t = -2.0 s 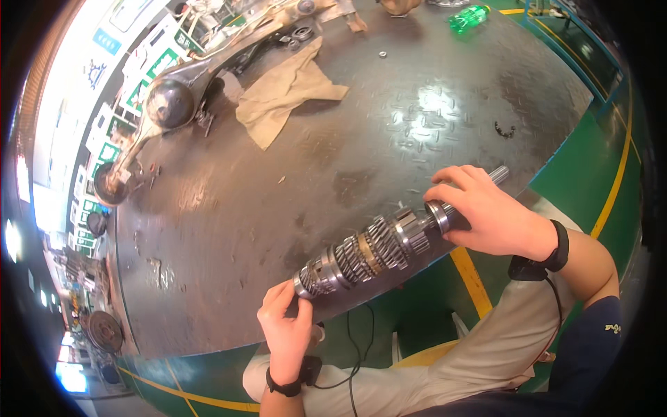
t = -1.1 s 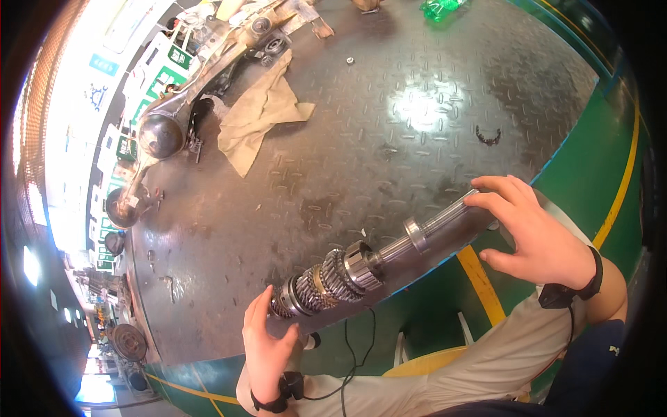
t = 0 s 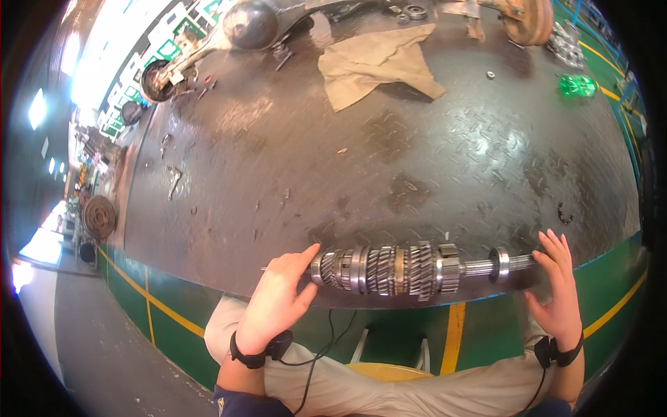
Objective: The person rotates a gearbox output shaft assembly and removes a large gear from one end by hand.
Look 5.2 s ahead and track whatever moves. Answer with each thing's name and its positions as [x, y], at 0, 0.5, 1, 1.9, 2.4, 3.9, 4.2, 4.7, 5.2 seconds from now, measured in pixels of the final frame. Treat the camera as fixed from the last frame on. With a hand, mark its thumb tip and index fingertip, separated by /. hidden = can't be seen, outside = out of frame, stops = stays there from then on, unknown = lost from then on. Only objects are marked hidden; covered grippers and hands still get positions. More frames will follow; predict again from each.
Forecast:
steel bearing ring: [499, 265] [502, 266] [476, 266] [471, 268] hidden hidden hidden hidden hidden
left hand: [312, 284]/[316, 245] [320, 295]/[322, 264] [305, 293]/[304, 258] [300, 281]/[300, 257] [309, 277]/[311, 260] [321, 288]/[326, 272] [322, 288]/[325, 271] [320, 280]/[325, 262] [322, 281]/[323, 262]
right hand: [533, 293]/[536, 254] [530, 291]/[527, 244] [514, 294]/[508, 230] [504, 279]/[505, 238] [487, 288]/[485, 249] [479, 267]/[464, 228] [486, 265]/[463, 228] [477, 270]/[462, 230] [480, 279]/[464, 233]

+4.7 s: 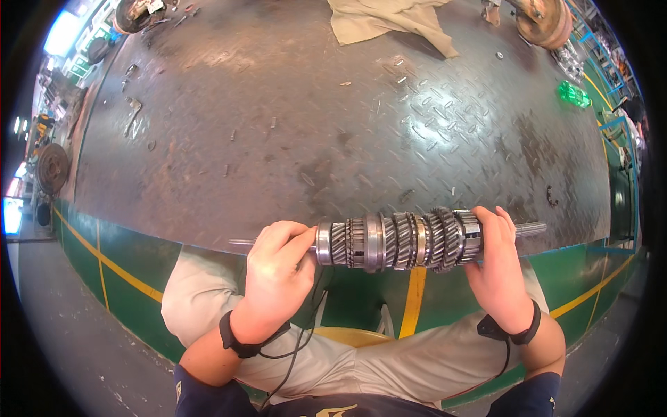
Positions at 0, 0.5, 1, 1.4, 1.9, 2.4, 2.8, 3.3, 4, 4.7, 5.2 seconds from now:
gearbox output shaft with helical gears: [399, 241] [399, 242] [401, 241] [400, 240] [399, 247] [397, 245] [399, 246] [400, 245] [406, 237] stops
steel bearing ring: hidden hidden hidden hidden hidden hidden hidden hidden hidden [507, 224] [485, 226]
left hand: [306, 249]/[315, 228] [307, 250]/[313, 228] [311, 253]/[315, 234] [312, 256]/[312, 238] [311, 260]/[313, 242] [306, 258]/[312, 241] [306, 263]/[312, 244] [308, 257]/[313, 238] [318, 252]/[325, 230] [321, 260]/[326, 235] [320, 263]/[325, 234]
right hand: [475, 253]/[472, 210] [475, 262]/[471, 214] [482, 252]/[474, 205] [479, 253]/[472, 205] [476, 260]/[474, 214] [474, 260]/[473, 210] [473, 262]/[473, 210] [475, 261]/[474, 210] [475, 251]/[479, 206] [511, 246]/[513, 212] [485, 258]/[486, 210]

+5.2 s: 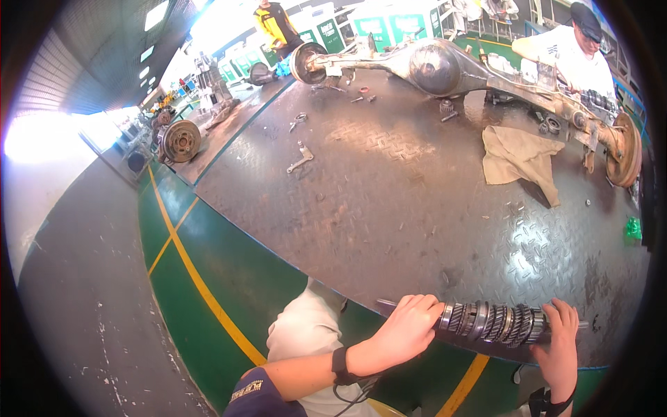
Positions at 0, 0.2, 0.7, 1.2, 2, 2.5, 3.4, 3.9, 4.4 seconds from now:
gearbox output shaft with helical gears: [496, 322] [497, 322] [499, 322] [489, 321] [485, 316] stops
steel bearing ring: [545, 324] [546, 325] [548, 328] [558, 333] [521, 323] [560, 326] [553, 326] [525, 326] [525, 326]
left hand: [429, 326]/[443, 305] [436, 329]/[449, 300] [441, 327]/[455, 293] [427, 328]/[447, 294] [424, 326]/[442, 295] [424, 328]/[439, 291] [420, 328]/[429, 303] stops
right hand: [538, 352]/[549, 311] [535, 349]/[543, 310] [547, 344]/[555, 312] [548, 349]/[574, 308] [527, 336]/[534, 307] [562, 332]/[570, 312] [559, 337]/[573, 317] [524, 343]/[540, 303] [527, 337]/[538, 307]

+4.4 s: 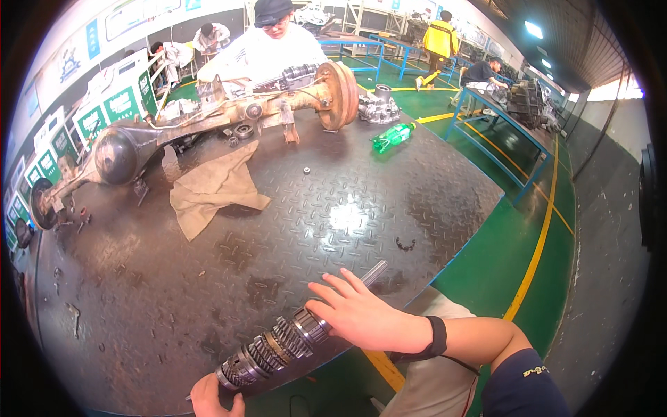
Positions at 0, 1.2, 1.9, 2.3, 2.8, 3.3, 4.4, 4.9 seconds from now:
steel bearing ring: [318, 321] [315, 322] [313, 322] [313, 323] [318, 318] [365, 277] [358, 282] [339, 300]
right hand: [335, 323]/[311, 300] [334, 324]/[307, 298] [366, 300]/[343, 272] [336, 326]/[303, 299] [336, 325]/[311, 301] [382, 286]/[361, 256] [375, 290]/[352, 268] [354, 293]/[333, 272]

